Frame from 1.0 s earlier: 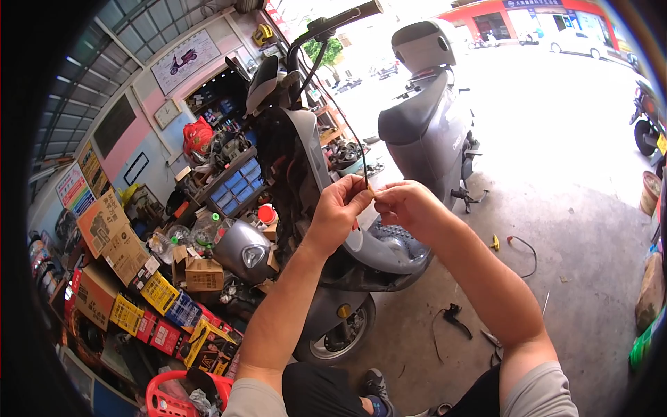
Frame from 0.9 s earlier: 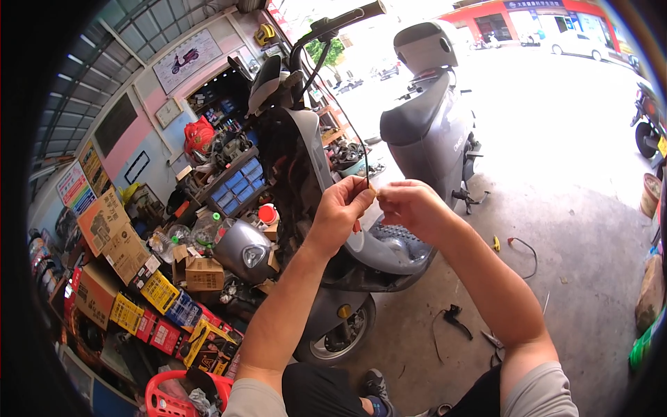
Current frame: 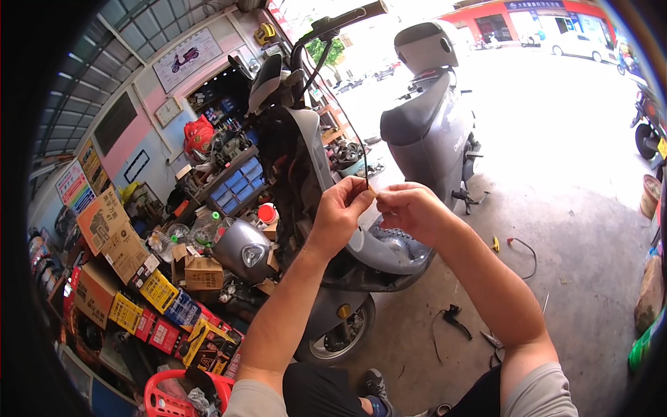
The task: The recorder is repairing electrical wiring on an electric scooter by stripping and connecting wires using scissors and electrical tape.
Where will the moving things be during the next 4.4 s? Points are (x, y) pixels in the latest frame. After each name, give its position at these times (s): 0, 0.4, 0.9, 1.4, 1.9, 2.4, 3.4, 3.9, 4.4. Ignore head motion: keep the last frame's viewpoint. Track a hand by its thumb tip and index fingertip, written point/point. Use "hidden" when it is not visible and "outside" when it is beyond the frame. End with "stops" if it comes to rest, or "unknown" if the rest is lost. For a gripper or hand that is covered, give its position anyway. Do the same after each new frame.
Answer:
left hand: (373, 190)/(374, 192) (370, 188)/(372, 191) (371, 189)/(372, 191) (372, 193)/(372, 197) (373, 191)/(370, 194) (372, 190)/(371, 193) (374, 198)/(374, 200) (372, 197)/(371, 197) (374, 206)/(372, 204)
right hand: (384, 189)/(380, 196) (384, 196)/(387, 188) (382, 192)/(380, 198) (384, 198)/(387, 195) (390, 188)/(389, 188) (380, 198)/(381, 199) (385, 199)/(384, 201) (389, 197)/(387, 191) (385, 209)/(390, 204)

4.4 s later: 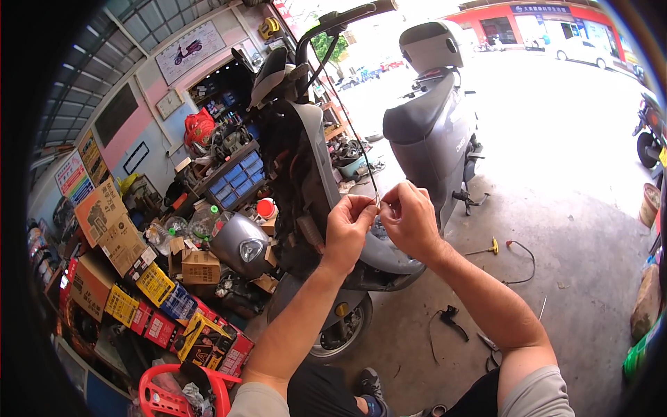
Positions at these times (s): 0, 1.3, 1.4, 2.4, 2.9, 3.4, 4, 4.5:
long black electrical cable: (355, 136) (357, 135) (358, 134) (362, 132) (358, 139) (360, 160) hidden hidden
short wire with red connector: hidden (395, 234) (398, 235) (411, 234) (399, 236) hidden hidden hidden
right hand: (387, 208)/(392, 203) (379, 200)/(382, 209) (380, 200)/(383, 210) (387, 197)/(389, 205) (382, 212)/(381, 210) (377, 210)/(382, 209) (390, 204)/(390, 203) (440, 374)/(442, 374)

